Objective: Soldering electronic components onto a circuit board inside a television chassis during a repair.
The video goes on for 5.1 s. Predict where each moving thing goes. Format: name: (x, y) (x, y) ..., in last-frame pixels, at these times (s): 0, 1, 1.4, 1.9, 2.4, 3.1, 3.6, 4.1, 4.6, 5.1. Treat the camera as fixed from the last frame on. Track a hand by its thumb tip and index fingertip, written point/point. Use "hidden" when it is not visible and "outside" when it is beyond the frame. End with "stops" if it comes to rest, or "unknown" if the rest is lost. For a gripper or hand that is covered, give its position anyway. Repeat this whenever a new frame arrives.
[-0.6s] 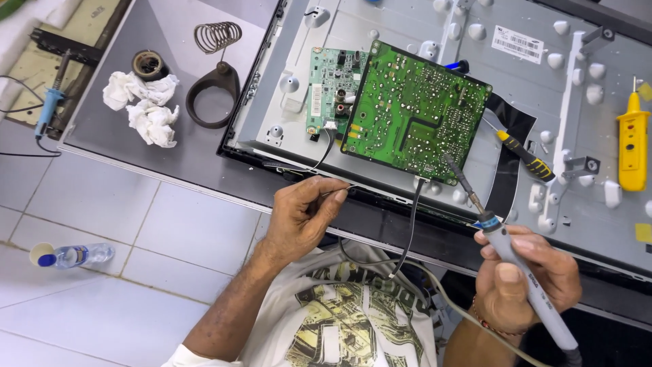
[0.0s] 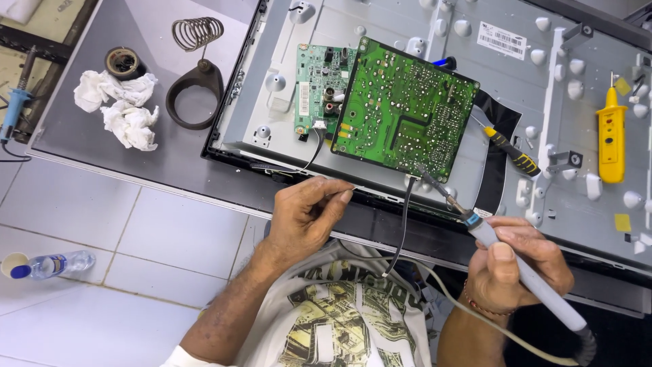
grey soldering iron: (496, 245) (480, 241) stops
thin piece of solder wire: (352, 190) (391, 171) stops
left hand: (349, 194)/(353, 188) (386, 182)/(384, 178) stops
right hand: (499, 243)/(506, 241) (480, 241)/(488, 238) (476, 238)/(485, 234) (473, 238)/(482, 234) (472, 236)/(481, 233) (471, 238)/(480, 234) (470, 237)/(480, 234) (471, 237)/(480, 235) (470, 237)/(479, 234) (478, 241)/(486, 237)

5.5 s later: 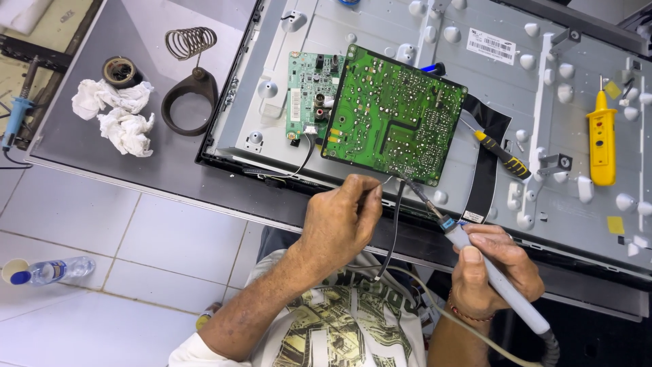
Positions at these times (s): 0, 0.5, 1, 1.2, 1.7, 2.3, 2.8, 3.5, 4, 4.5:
grey soldering iron: (470, 250) (469, 249) (465, 248) (465, 248) (466, 248) (466, 248) (466, 249) (466, 248) (479, 252) (498, 256)
thin piece of solder wire: (385, 182) (390, 179) (389, 177) (389, 177) (390, 177) (390, 177) (390, 177) (391, 177) (387, 187) (324, 245)
left hand: (377, 194)/(375, 189) (385, 191)/(382, 185) (386, 189)/(383, 184) (386, 189)/(383, 184) (387, 189)/(383, 183) (387, 189)/(383, 184) (387, 189)/(383, 184) (387, 188)/(382, 184) (378, 198)/(376, 199) (315, 251)/(319, 253)
right hand: (469, 249)/(477, 246) (468, 247)/(477, 243) (463, 244)/(472, 241) (464, 243)/(474, 240) (464, 243)/(473, 240) (463, 243)/(472, 240) (464, 244)/(473, 241) (464, 243)/(473, 240) (478, 252)/(488, 247) (510, 260)/(507, 249)

